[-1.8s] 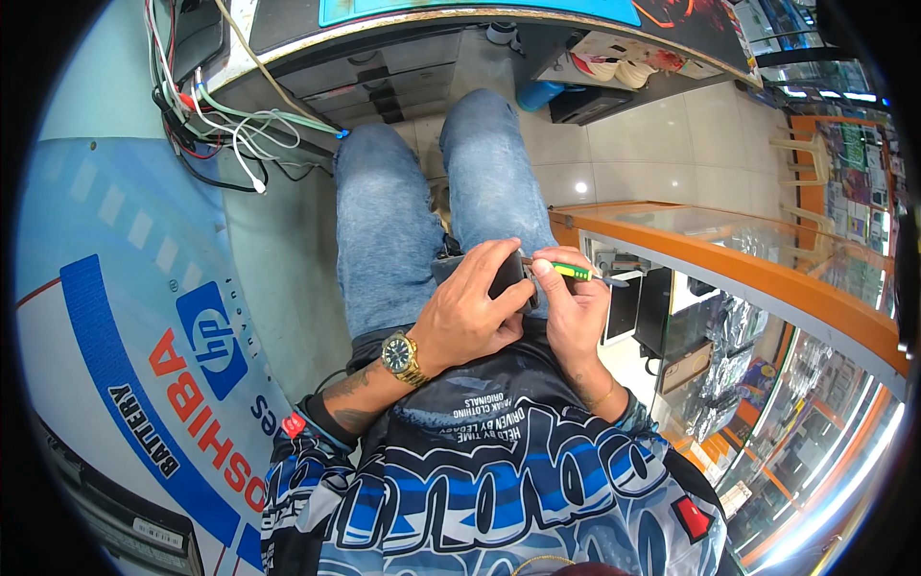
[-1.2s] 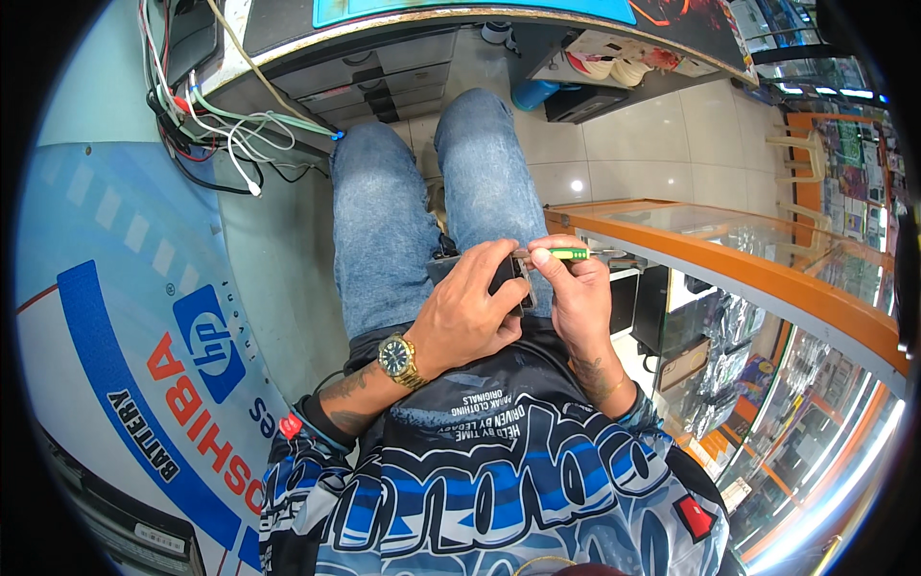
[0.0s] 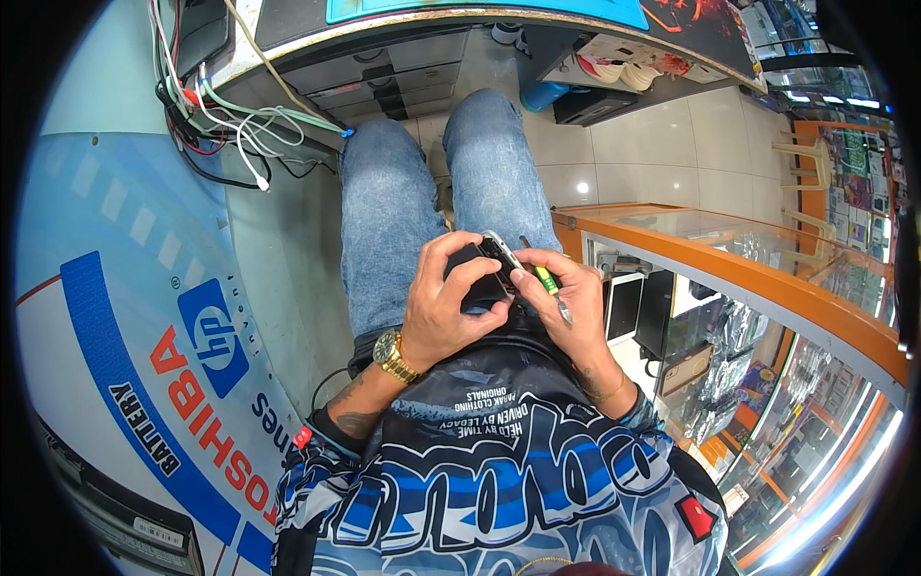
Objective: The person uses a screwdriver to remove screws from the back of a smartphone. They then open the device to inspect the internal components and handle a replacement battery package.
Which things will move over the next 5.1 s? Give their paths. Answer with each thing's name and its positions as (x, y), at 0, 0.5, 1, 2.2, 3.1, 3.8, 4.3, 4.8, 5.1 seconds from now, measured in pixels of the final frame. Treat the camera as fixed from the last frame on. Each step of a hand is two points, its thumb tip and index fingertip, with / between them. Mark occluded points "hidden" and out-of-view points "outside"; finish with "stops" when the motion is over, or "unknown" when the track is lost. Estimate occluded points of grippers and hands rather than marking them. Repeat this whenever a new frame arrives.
smartphone body: (489, 265) (487, 266) (479, 261) (487, 324) (451, 332) (426, 324) (416, 318) (419, 308) (428, 294)
black phone back cover: (472, 275) (471, 281) (462, 281) (484, 310) (449, 308) (434, 302) (433, 296) (456, 272) (488, 248)
green-handled pry knife: (547, 279) (542, 274) (536, 263) (584, 338) (513, 303) (494, 341) (490, 334) (513, 301) (538, 282)
left hand: (497, 298)/(492, 262) (495, 295)/(477, 252) (491, 291)/(460, 253) (460, 332)/(472, 323) (425, 305)/(429, 299) (465, 379)/(387, 270) (455, 333)/(385, 256) (433, 335)/(381, 252) (417, 320)/(379, 238)
right hand: (516, 273)/(517, 257) (513, 264)/(513, 252) (510, 253)/(510, 243) (546, 357)/(548, 316) (483, 323)/(471, 306) (467, 325)/(461, 308) (458, 313)/(459, 302) (484, 277)/(489, 292) (508, 260)/(505, 265)

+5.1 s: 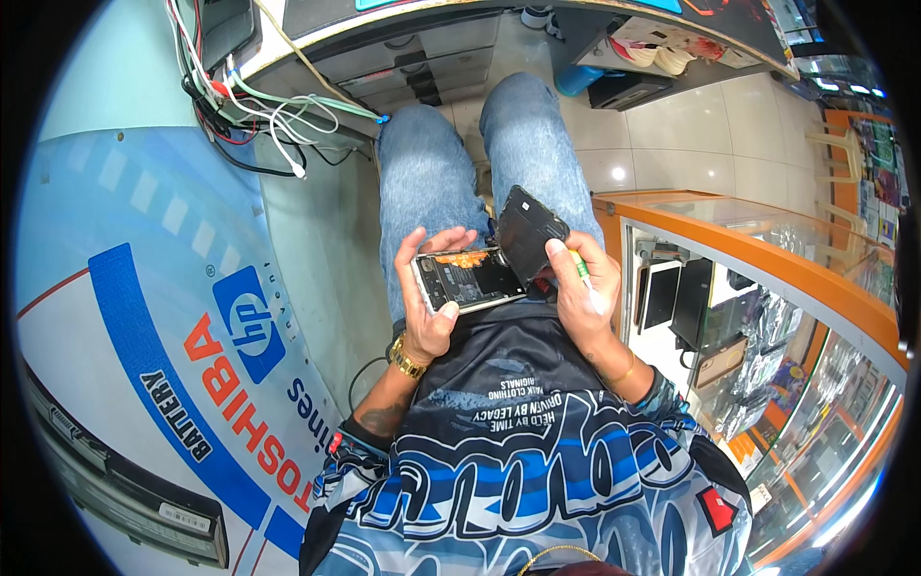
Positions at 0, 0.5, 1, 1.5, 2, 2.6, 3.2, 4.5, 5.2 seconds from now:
smartphone body: (469, 279) (449, 270) (524, 46) outside outside outside stops
black phone back cover: (530, 233) (473, 250) outside outside outside outside stops
green-handled pry knife: (580, 268) (535, 286) (694, 119) (737, 15) (771, 23) outside outside stops
left hand: (458, 306)/(418, 223) (470, 268)/(415, 210) (503, 69)/outside outside outside (532, 21)/outside outside (339, 258)/(335, 266) (459, 33)/outside
right hand: (549, 245)/(546, 251) (502, 290)/(508, 259) (635, 57)/(642, 51) outside (759, 9)/(766, 7) outside outside outside outside

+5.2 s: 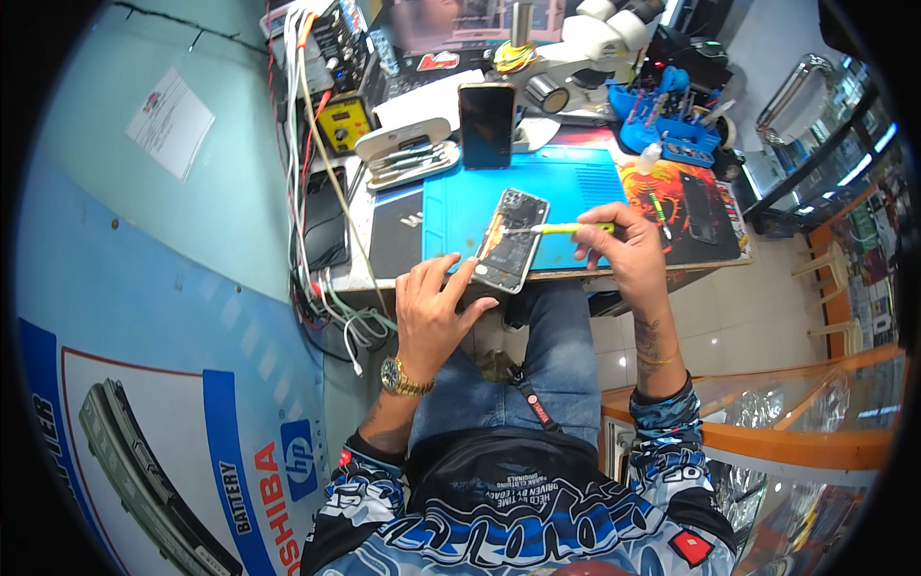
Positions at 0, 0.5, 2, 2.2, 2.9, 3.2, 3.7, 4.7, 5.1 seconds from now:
smartphone body: (511, 240) (539, 222) stops
yellow screwdriver: (564, 229) (581, 241) (573, 309) (566, 317) (577, 320) stops
left hand: (487, 300)/(470, 265) (547, 277)/(525, 251) (533, 323)/(542, 314) (527, 331)/(535, 322) (532, 339)/(533, 304) (533, 337)/(534, 304) (533, 335)/(531, 302) (532, 339)/(533, 311) (530, 340)/(530, 312)
right hand: (582, 231)/(580, 224) (596, 253)/(596, 241) (581, 314)/(583, 302) (578, 321)/(579, 305) (581, 329)/(587, 308) (583, 328)/(587, 306) (583, 325)/(586, 303) (583, 323)/(583, 306) (579, 330)/(583, 309)

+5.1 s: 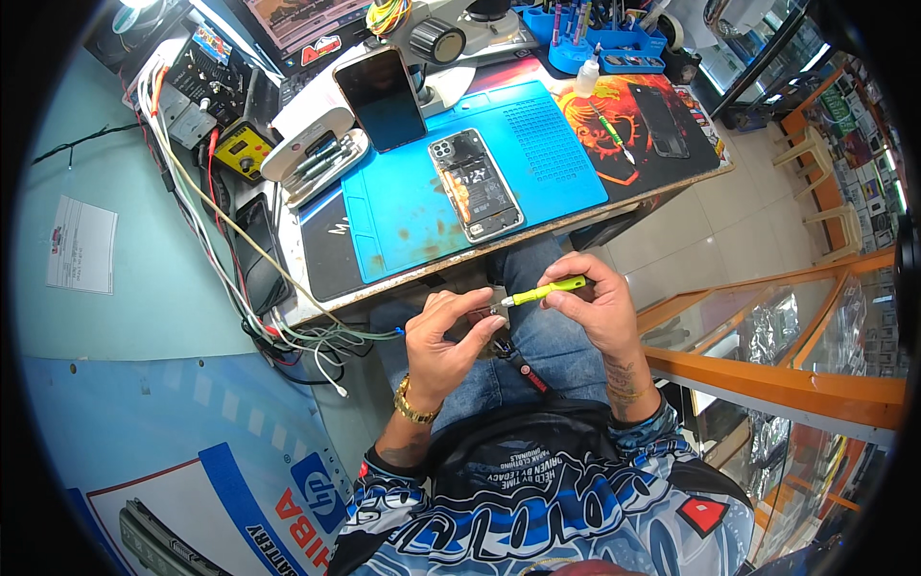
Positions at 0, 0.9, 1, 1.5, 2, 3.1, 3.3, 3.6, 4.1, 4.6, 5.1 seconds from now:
yellow screwdriver: (538, 292) (540, 297) (541, 297) (537, 298) (530, 301) (520, 294) (510, 295) stops
small metal piece: (498, 301) hidden hidden hidden (488, 315) hidden hidden hidden (467, 303) stops
left hand: (497, 322)/(487, 293) (501, 319)/(496, 308) (503, 319)/(499, 310) (495, 322)/(490, 318) (478, 320)/(479, 311) (467, 305)/(463, 304) (460, 306)/(455, 305) (455, 303)/(451, 304) (459, 310)/(455, 302) (459, 310)/(457, 307) (451, 306)/(451, 304)
right hand: (549, 298)/(547, 273) (549, 296)/(548, 274) (552, 296)/(551, 273) (545, 292)/(543, 269) (541, 301)/(537, 275) (534, 290)/(532, 267) (525, 292)/(523, 267) stops

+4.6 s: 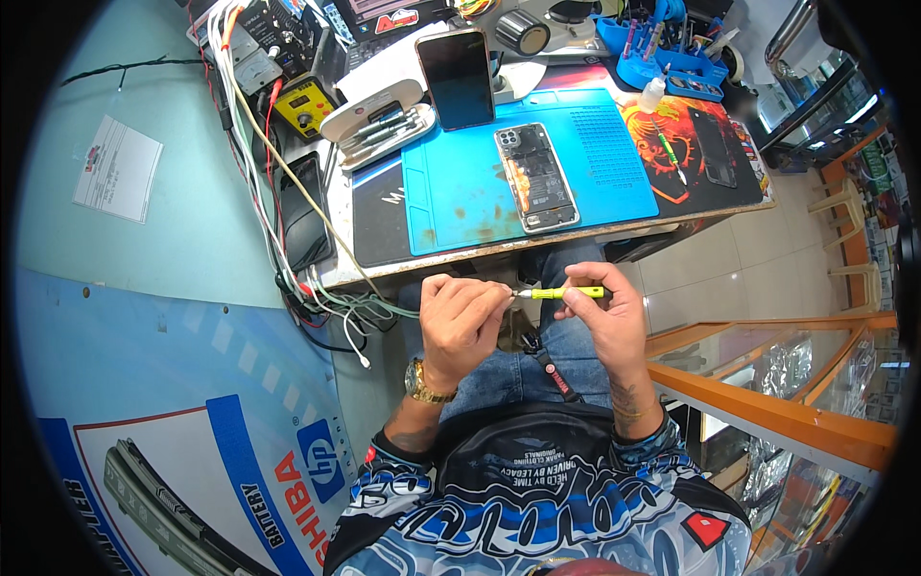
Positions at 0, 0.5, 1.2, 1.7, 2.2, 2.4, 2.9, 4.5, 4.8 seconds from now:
yellow screwdriver: (557, 294) (554, 293) (570, 289) (594, 293) (588, 293) (591, 291) (588, 290) (568, 290) (569, 284)
left hand: (503, 296)/(504, 293) (497, 291)/(498, 289) (316, 66)/(309, 78) (279, 33)/(278, 44) (281, 33)/(279, 40) (283, 38)/(278, 43) (291, 30)/(289, 29) (520, 299)/(512, 300) (513, 277)/(508, 286)
right hand: (567, 291)/(565, 268) (567, 288)/(565, 268) (587, 287)/(586, 267) (611, 292)/(610, 271) (606, 290)/(606, 271) (609, 290)/(609, 271) (606, 290)/(607, 269) (576, 293)/(574, 264) (579, 286)/(578, 257)

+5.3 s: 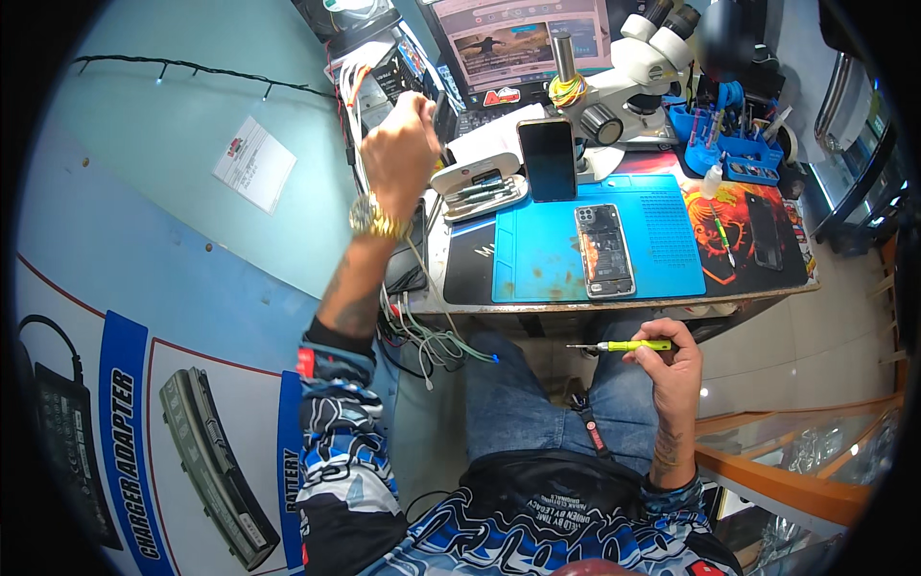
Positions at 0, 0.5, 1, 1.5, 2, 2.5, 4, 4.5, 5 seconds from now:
yellow screwdriver: (625, 346) (653, 337) (648, 335) (627, 273) (609, 269) (596, 265) (599, 251) (602, 250) (617, 250)
left hand: (427, 108)/(421, 112) (408, 88)/(405, 92) (411, 101)/(409, 104) (592, 304)/(583, 268) (598, 305)/(584, 263) (601, 292)/(604, 273) (590, 290)/(588, 281) stops
right hand: (637, 350)/(643, 327) (667, 342)/(678, 312) (668, 334)/(679, 305) (627, 271)/(622, 241) (606, 263)/(602, 239) (587, 267)/(582, 247) (592, 260)/(576, 231) (596, 259)/(586, 233) (618, 254)/(603, 224)

